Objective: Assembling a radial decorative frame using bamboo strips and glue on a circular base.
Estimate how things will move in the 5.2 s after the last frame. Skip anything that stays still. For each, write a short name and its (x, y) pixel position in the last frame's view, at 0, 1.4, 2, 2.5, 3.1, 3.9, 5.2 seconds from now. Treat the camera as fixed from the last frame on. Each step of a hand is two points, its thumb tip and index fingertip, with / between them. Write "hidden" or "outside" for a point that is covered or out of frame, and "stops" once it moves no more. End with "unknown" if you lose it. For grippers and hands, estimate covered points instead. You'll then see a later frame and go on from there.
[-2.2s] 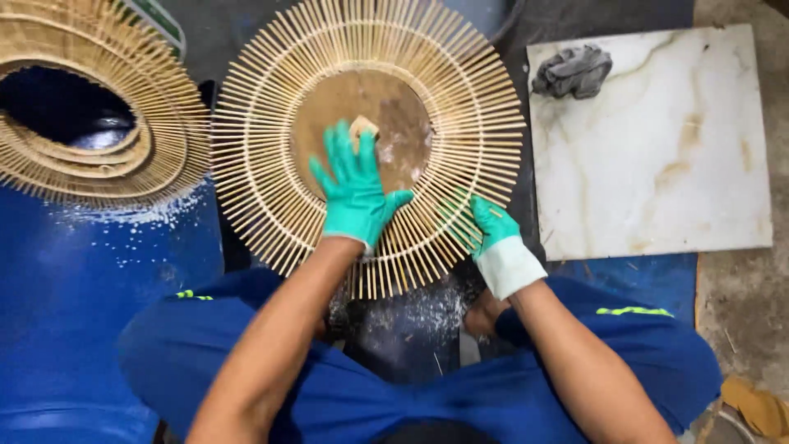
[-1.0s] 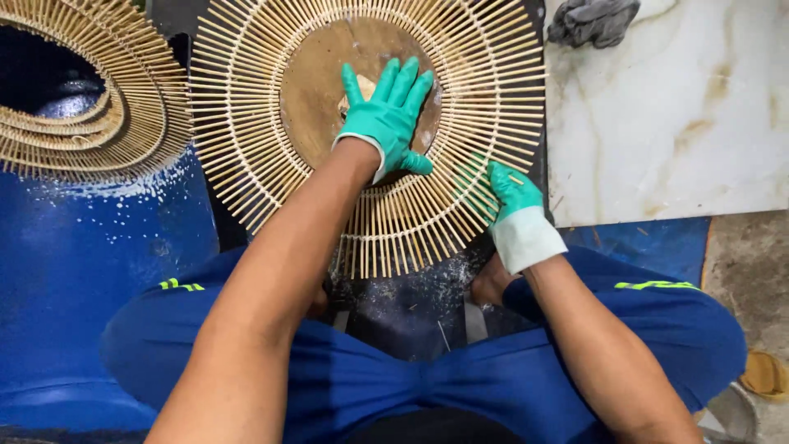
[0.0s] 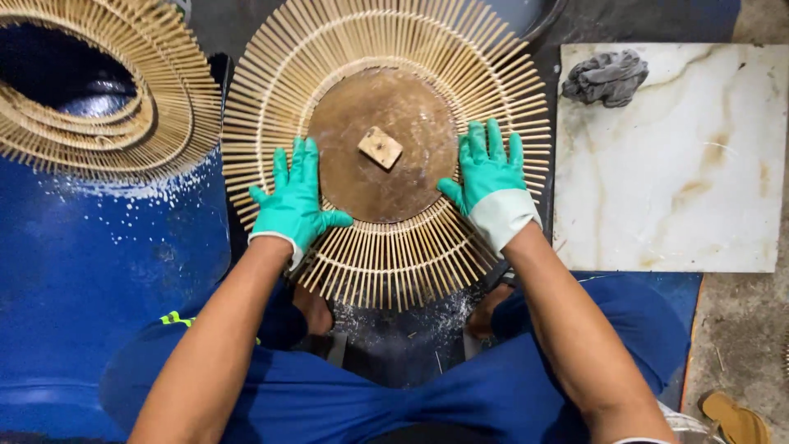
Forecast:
round bamboo sunburst frame: (386, 146) (389, 147) (397, 126) (390, 132) (392, 131) (397, 116) (413, 135)
long dark metal blade: hidden hidden hidden outside outside outside (555, 286)
wooden turntable disc with center block: (381, 146) (381, 145) (393, 128) (387, 129) (391, 129) (399, 110) (410, 130)
left hand: (351, 224)/(307, 143) (365, 224)/(325, 154) (384, 210)/(347, 164) (395, 205)/(342, 179) (394, 210)/(338, 161) (388, 187)/(360, 146) (419, 200)/(383, 136)
right hand: (442, 186)/(465, 135) (431, 189)/(448, 139) (745, 282)/outside outside outside outside (568, 246)/(551, 243)

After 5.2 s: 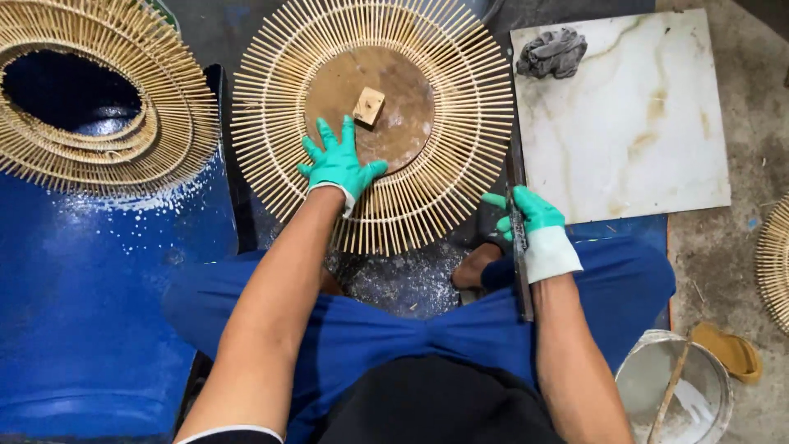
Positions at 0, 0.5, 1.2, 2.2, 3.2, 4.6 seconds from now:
right hand: (522, 189)/(509, 192) (519, 194)/(508, 196) (521, 193)/(510, 192) (511, 190)/(501, 196) (513, 187)/(505, 182) (514, 206)/(500, 212)

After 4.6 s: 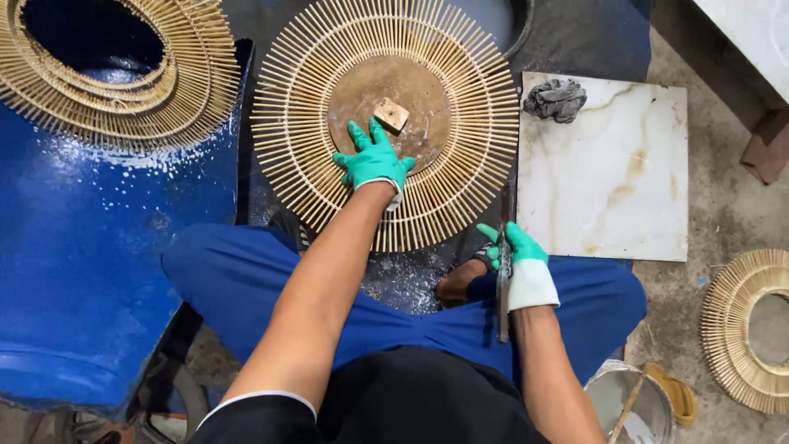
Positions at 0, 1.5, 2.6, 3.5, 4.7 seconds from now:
right hand: (514, 225)/(499, 229) (511, 211)/(499, 212) (511, 213)/(499, 212) (514, 211)/(504, 209) (513, 210)/(506, 206)

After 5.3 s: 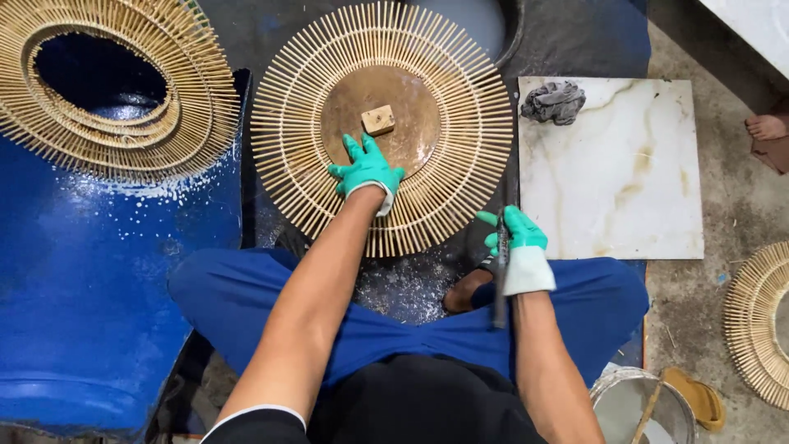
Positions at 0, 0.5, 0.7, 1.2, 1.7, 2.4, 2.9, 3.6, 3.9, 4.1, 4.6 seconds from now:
wooden turntable disc with center block: (380, 122) (377, 121) (381, 123) (384, 125) (385, 127) (389, 123) (390, 124) (391, 129) stops
left hand: (403, 173)/(362, 133) (403, 174)/(364, 136) (403, 175)/(364, 135) (400, 177)/(368, 137) (404, 181)/(369, 141) stops

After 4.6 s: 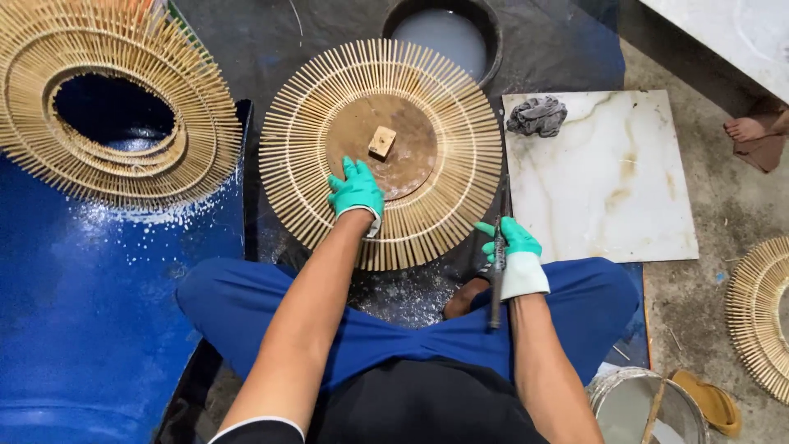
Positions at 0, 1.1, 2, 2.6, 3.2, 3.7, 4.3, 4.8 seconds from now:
round bamboo sunburst frame: (381, 152) (385, 154) (393, 145) (390, 128) (603, 141) (627, 183) (641, 198) (641, 198)
long dark metal blade: (499, 250) (506, 248) (446, 97) (492, 122) (656, 110) (615, 97) (576, 97) (582, 129)
wooden turntable disc with center block: (382, 144) (388, 149) (402, 146) stops
left hand: (385, 194)/(357, 160) (363, 201)/(335, 170) (327, 206)/(323, 196) (315, 207)/(326, 196) (530, 142)/(537, 141) (595, 173)/(595, 185) (494, 222)/(492, 230) (351, 197)/(347, 186)
right hand: (507, 219)/(500, 218) (509, 214)/(503, 211) (406, 115)/(410, 104) (468, 136)/(475, 110) (648, 106)/(632, 106) (603, 108)/(615, 106) (573, 102)/(567, 108) (578, 105)/(563, 113)

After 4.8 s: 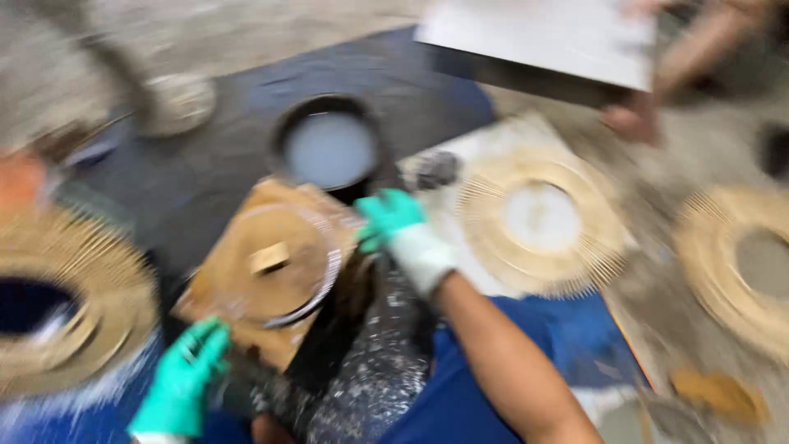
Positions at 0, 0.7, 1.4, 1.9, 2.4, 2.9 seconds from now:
round bamboo sunburst frame: (31, 302) (27, 321) (57, 323) (145, 259) (313, 261) (325, 271)
long dark metal blade: (385, 216) hidden hidden (404, 243) (436, 263) (442, 257)
left hand: (219, 344)/(220, 329) (59, 335)/(19, 355) (53, 301)/(33, 308) (158, 312)/(124, 297) (324, 346)/(318, 339) (247, 314)/(212, 311)

